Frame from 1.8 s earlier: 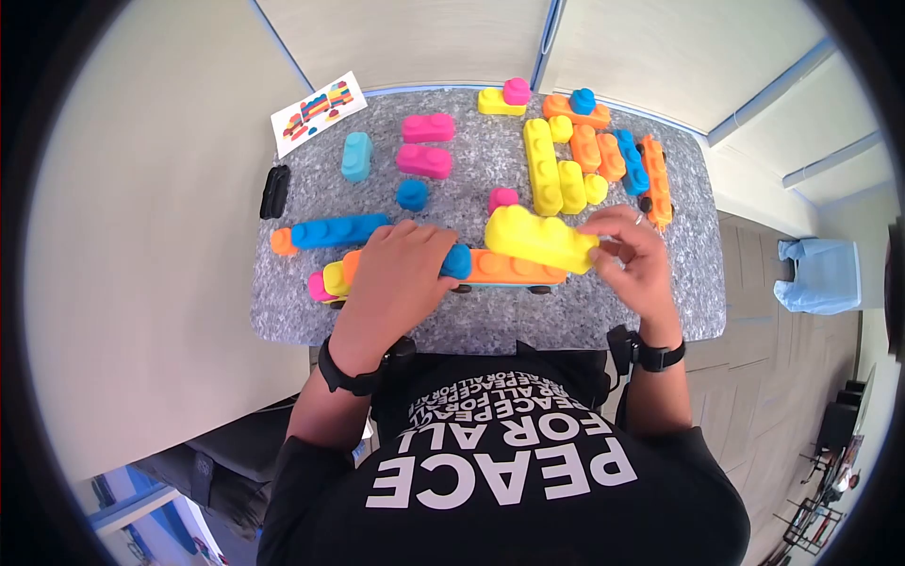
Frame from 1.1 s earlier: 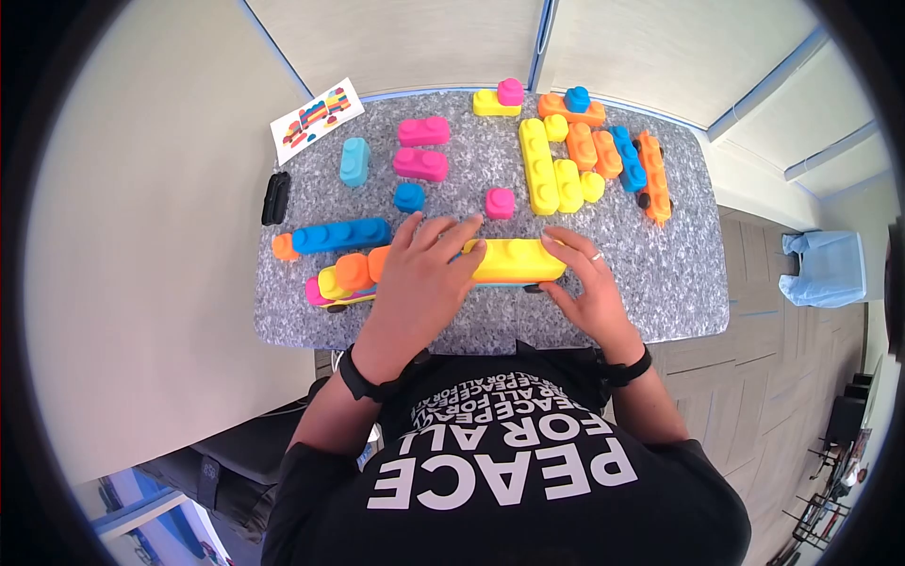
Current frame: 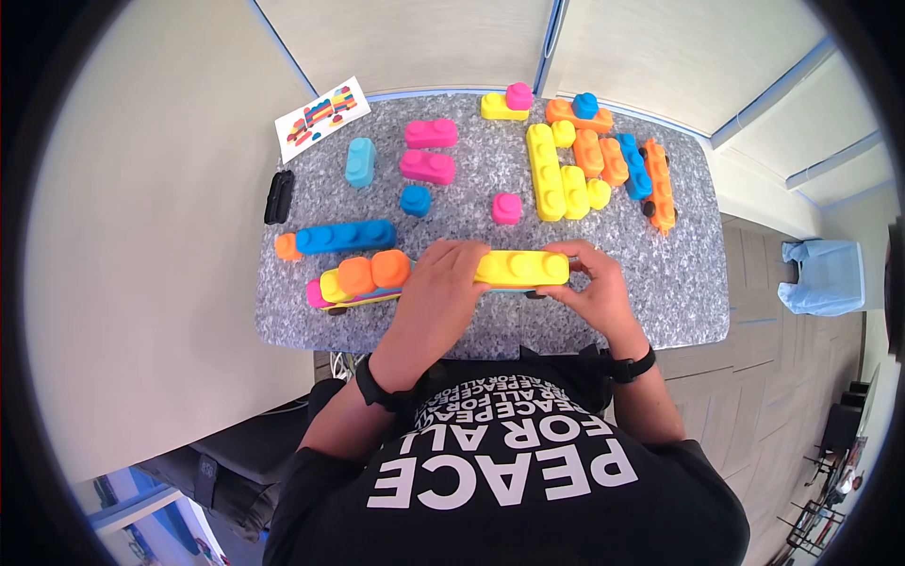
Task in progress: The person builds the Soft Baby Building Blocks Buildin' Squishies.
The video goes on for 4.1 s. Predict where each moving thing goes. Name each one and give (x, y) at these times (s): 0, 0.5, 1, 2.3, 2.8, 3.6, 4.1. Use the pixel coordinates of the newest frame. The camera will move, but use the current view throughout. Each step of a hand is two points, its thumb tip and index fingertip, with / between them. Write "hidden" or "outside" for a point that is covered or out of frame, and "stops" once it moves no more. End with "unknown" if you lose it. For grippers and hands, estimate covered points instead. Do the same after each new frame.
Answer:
pink two-stud block: (427, 168) (427, 168) (433, 168) (474, 261) (472, 267) (465, 274) (465, 274)
pink two-stud block: (431, 133) (431, 133) (431, 133) (431, 133) (431, 133) (431, 133) (468, 128)
left hand: (483, 287)/(484, 250) (426, 249)/(451, 164) (407, 167)/(425, 150) (444, 270)/(464, 247) (451, 284)/(464, 250) (399, 314)/(389, 249) (428, 304)/(425, 238)
right hand: (540, 292)/(546, 250) (563, 295)/(578, 239) (581, 301)/(597, 257) (514, 284)/(498, 237) (513, 288)/(497, 246) (463, 165)/(438, 141) (482, 143)/(487, 108)

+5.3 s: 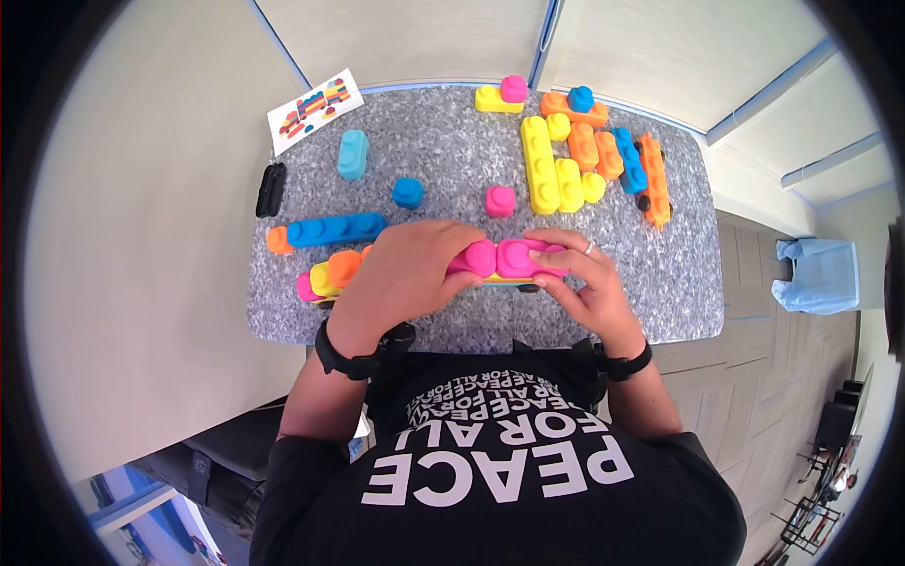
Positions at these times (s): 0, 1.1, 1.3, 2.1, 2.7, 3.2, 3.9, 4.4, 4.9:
pink two-stud block: (530, 258) (536, 282) stops
blue four-stud block: (337, 229) (343, 208) (359, 181) (498, 248) stops
orange one-stud block: (279, 239) (279, 239) (279, 239) (279, 239) (279, 239) (279, 239) (280, 241) (289, 235) (429, 246)
left hand: (479, 281)/(482, 240) (305, 222)/(319, 193) (322, 210)/(340, 156) (443, 284)/(467, 213) (459, 296)/(470, 230) (487, 277)/(490, 229) (276, 253)/(282, 224) (287, 246)/(292, 219) (432, 273)/(445, 218)
right hand: (533, 285)/(533, 259) (587, 269)/(603, 221) (585, 268)/(607, 212) (535, 290)/(545, 227) (528, 296)/(550, 230) (512, 281)/(553, 211) (573, 278)/(610, 202) (541, 282)/(553, 230) (539, 268)/(534, 244)

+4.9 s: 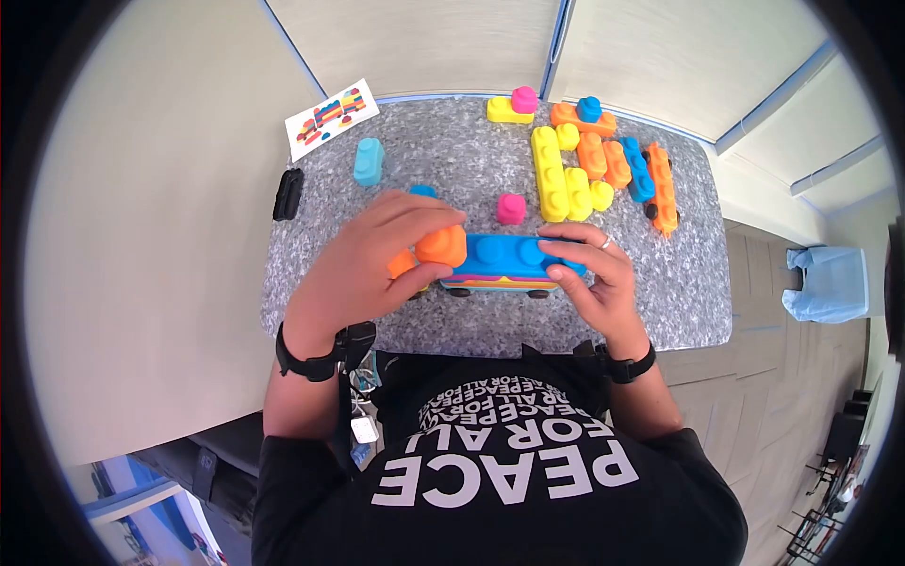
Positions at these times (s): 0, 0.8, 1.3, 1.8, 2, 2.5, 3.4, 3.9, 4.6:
pink two-stud block: (534, 279) (534, 279) (527, 279) hidden hidden hidden (470, 264) stops
blue four-stud block: (506, 255) (506, 255) (500, 254) (538, 256) (536, 259) (482, 255) (462, 241) (480, 235) (480, 235)
orange one-stud block: (441, 246) (443, 247) (435, 247) (407, 242) (404, 244) (364, 228) (346, 226) (353, 228) (353, 228)
orange wheeled base: (662, 188) (662, 188) (662, 188) (662, 188) (662, 188) (660, 184) (600, 250) (560, 264) (555, 260)
multicolored block train engine: (402, 266) (402, 266) (315, 284) (344, 278) (348, 276) (322, 276) (311, 279) (319, 278) (319, 278)
block train car with teal wheeled base: (499, 287) (499, 287) (495, 286) (517, 288) (515, 291) (477, 284) (472, 273) (484, 263) (484, 263)
left hand: (444, 273)/(458, 220) (466, 284)/(474, 229) (457, 288)/(471, 230) (496, 311)/(526, 237) (501, 288)/(525, 218) (465, 276)/(484, 233) (449, 268)/(465, 220) (449, 262)/(466, 216) (450, 255)/(461, 217)
right hand: (547, 271)/(542, 247) (545, 269)/(546, 235) (540, 270)/(539, 234) (515, 275)/(521, 234) (506, 280)/(514, 233) (661, 193)/(669, 168) (630, 277)/(626, 242) (592, 284)/(581, 254) (580, 286)/(571, 248)

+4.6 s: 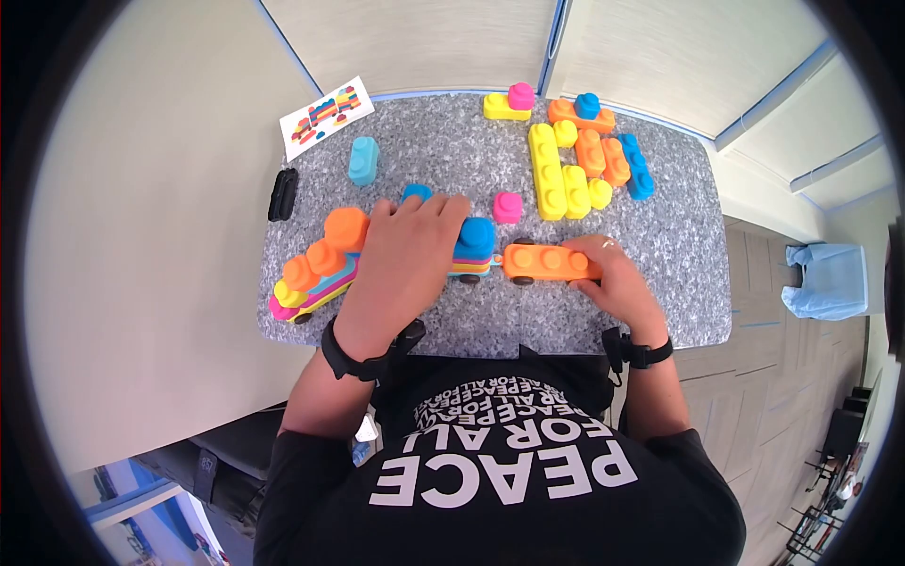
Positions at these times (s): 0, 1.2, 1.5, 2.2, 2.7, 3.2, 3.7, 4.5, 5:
blue three-stud block: (636, 167) (650, 159) (563, 229) (548, 253) (537, 251) (547, 254) stops
yellow one-stud block: (600, 194) (600, 194) (600, 194) (600, 194) (600, 194) (600, 194) (607, 198) (608, 254) (605, 265)
left hand: (445, 256)/(455, 217) (468, 267)/(463, 221) stops
right hand: (578, 286)/(569, 248) (655, 186)/(663, 170) (601, 252)/(590, 226) (563, 265)/(575, 259) (529, 272)/(537, 234) (553, 250)/(553, 218) (608, 210)/(607, 186) (616, 269)/(604, 239) (608, 283)/(603, 254)

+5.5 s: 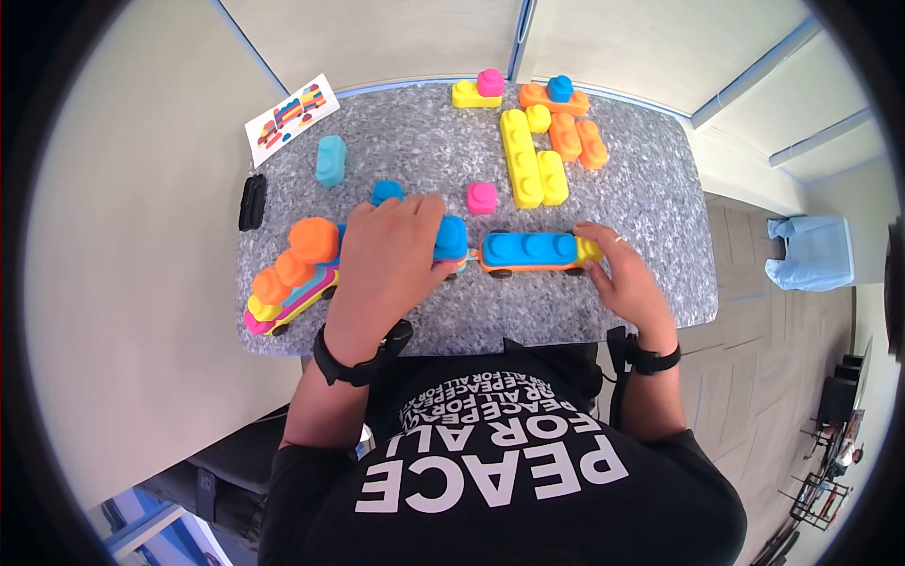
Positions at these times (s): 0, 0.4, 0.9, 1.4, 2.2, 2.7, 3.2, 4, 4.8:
orange wheeled base: (536, 267) (536, 267) (536, 267) (536, 267) (536, 267) (536, 267) (536, 267) (536, 267) (494, 278)
orange two-stud block: (591, 143) (591, 143) (602, 196) (567, 240) (584, 249) (584, 249) (584, 249) (584, 249) (602, 247)
orange two-stud block: (564, 136) (564, 136) (564, 136) (564, 136) (564, 136) (564, 133) (577, 154) (504, 247) (510, 255)
right hand: (585, 264)/(582, 229) (591, 170)/(596, 139) (611, 216)/(598, 171) (573, 270)/(558, 215) (602, 212)/(607, 172) (560, 157)/(560, 129) (590, 172)/(584, 128) (514, 296)/(509, 226) (522, 276)/(521, 242)

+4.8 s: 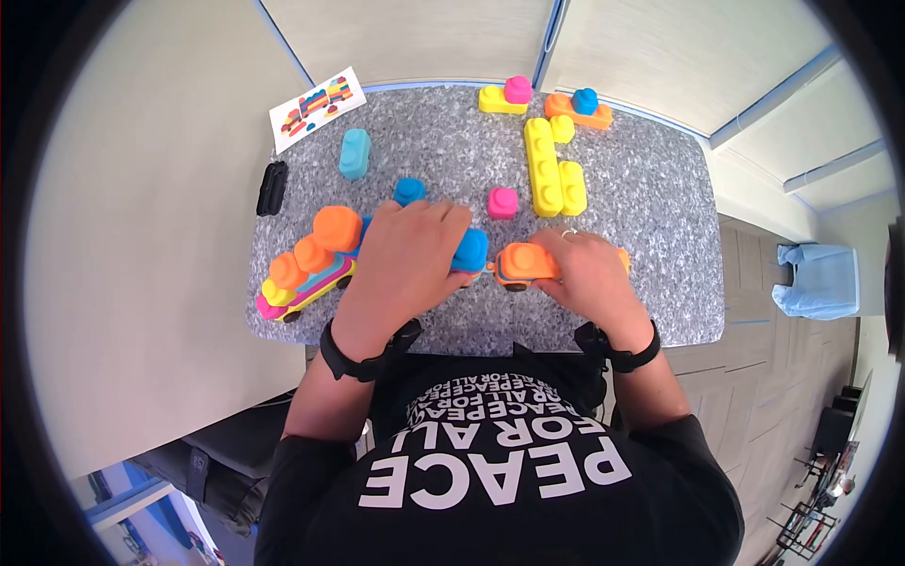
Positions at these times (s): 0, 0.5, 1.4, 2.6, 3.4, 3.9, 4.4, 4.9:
blue four-stud block: (468, 249) (388, 243) stops
orange one-stud block: (337, 228) (317, 225) stops
orange wheeled base: (511, 282) (525, 286) (551, 295) hidden (553, 295) stops
orange two-stud block: (621, 259) (607, 271) (593, 282) (601, 285) stops
orange two-stud block: (527, 260) (525, 263) (520, 268) hidden hidden (528, 290) stops
yellow two-stud block: (571, 188) (571, 188) (599, 190) (521, 266) stops
yellow one-stud block: (561, 129) (561, 129) (561, 129) (561, 129) (561, 129) (563, 131) (582, 177) (583, 265)
block train car with teal wheeled base: (470, 280) (403, 278) stops
left hand: (465, 277)/(458, 231) (526, 351)/(538, 286) (510, 289)/(502, 230) (520, 291)/(505, 230) stops
right hand: (537, 282)/(539, 249) (515, 289)/(517, 261) (602, 207)/(611, 191) (519, 302)/(527, 271) (581, 175)/(570, 136) (569, 147)/(566, 117) (590, 180)/(588, 155) (580, 280)/(589, 250)

